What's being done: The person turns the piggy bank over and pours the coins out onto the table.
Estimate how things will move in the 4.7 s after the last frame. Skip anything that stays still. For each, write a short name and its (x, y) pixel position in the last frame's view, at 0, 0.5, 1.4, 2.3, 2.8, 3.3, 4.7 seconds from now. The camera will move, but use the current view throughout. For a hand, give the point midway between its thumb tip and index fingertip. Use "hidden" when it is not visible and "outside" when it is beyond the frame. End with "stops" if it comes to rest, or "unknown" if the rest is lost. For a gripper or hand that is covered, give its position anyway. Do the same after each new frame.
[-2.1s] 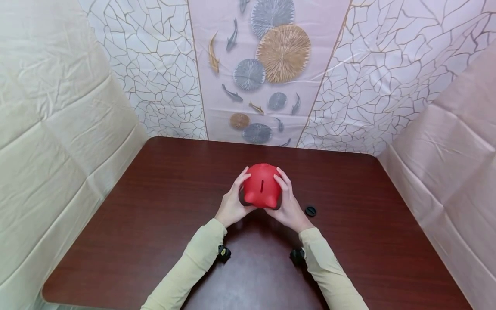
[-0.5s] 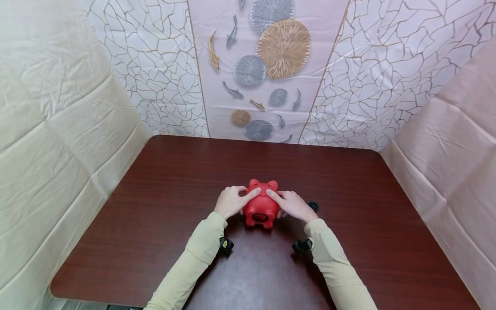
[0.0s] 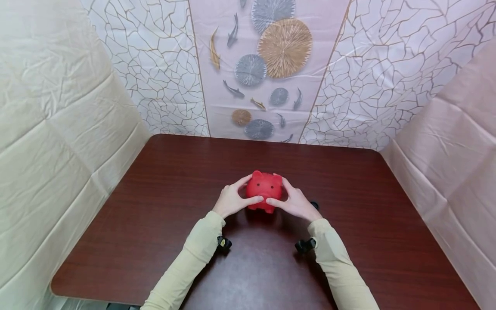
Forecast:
red piggy bank: (264, 190) (265, 181) (263, 177) (264, 185) (263, 201) (263, 195) (263, 176)

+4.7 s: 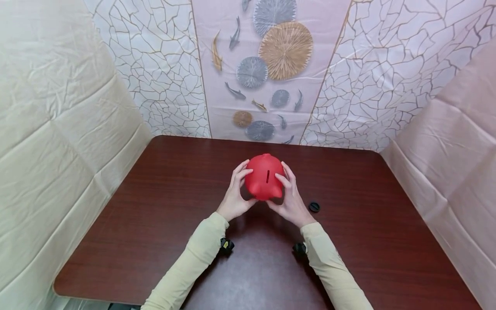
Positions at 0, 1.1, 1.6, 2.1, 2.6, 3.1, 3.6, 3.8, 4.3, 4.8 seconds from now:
red piggy bank: (265, 177) (265, 184) (261, 191) (259, 205) (260, 192) (262, 184) (262, 177) stops

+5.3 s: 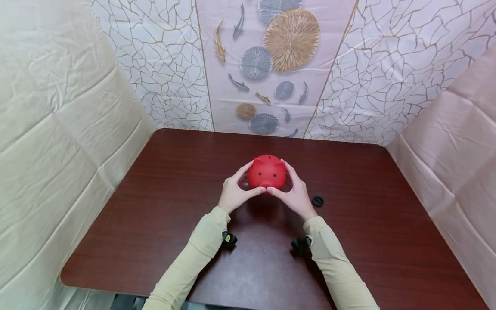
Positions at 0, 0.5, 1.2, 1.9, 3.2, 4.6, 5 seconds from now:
red piggy bank: (267, 173) (266, 181) (266, 184) (267, 184) (268, 171) (267, 168) (269, 176)
gold coin: hidden (264, 216) (265, 228) stops

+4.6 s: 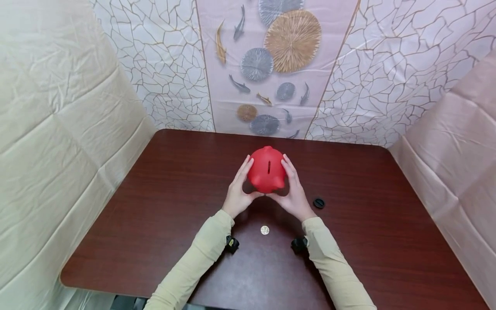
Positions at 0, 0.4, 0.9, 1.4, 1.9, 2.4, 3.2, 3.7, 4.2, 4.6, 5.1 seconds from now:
red piggy bank: (267, 170) (269, 178) (268, 193) (265, 202) (266, 180) (266, 169) (268, 168) (268, 174) (265, 196) (267, 182) (268, 167)
right hand: (279, 177) (281, 178) (281, 184) (278, 190) (277, 178) (278, 177) (280, 179) (282, 174) (280, 183) (279, 176) (281, 172)

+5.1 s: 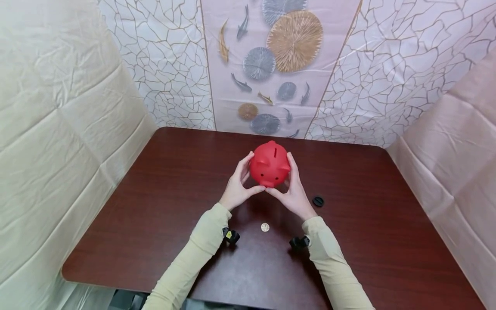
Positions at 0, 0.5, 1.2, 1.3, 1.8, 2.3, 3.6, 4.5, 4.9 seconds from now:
red piggy bank: (270, 164) (268, 171) (267, 179) (267, 183) (265, 190) (266, 179) (268, 155) (269, 174) (268, 161)
left hand: (264, 170) (263, 175) (264, 175) (264, 175) (264, 179) (263, 177) (266, 159) (268, 163) (267, 156)
right hand: (282, 170) (280, 178) (279, 180) (278, 182) (279, 185) (277, 177) (280, 160) (283, 170) (280, 164)

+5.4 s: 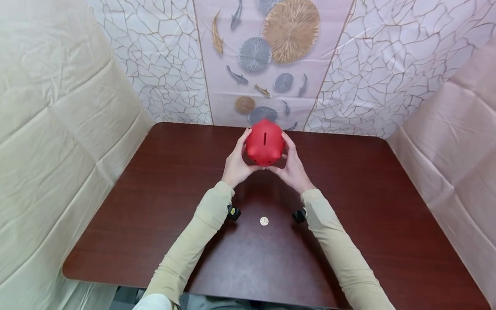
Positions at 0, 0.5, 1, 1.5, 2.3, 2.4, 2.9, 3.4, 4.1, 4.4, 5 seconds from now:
red piggy bank: (265, 143) (267, 143) (263, 156) (262, 163) (265, 166) (266, 167) (267, 169) (266, 162) (264, 155) (263, 166) (264, 181)
left hand: (263, 148) (263, 149) (262, 160) (261, 166) (264, 167) (266, 168) (264, 170) (264, 162) (262, 160) (261, 163) (261, 169)
right hand: (278, 152) (280, 154) (275, 162) (274, 167) (277, 169) (278, 170) (278, 169) (277, 161) (276, 160) (274, 162) (276, 171)

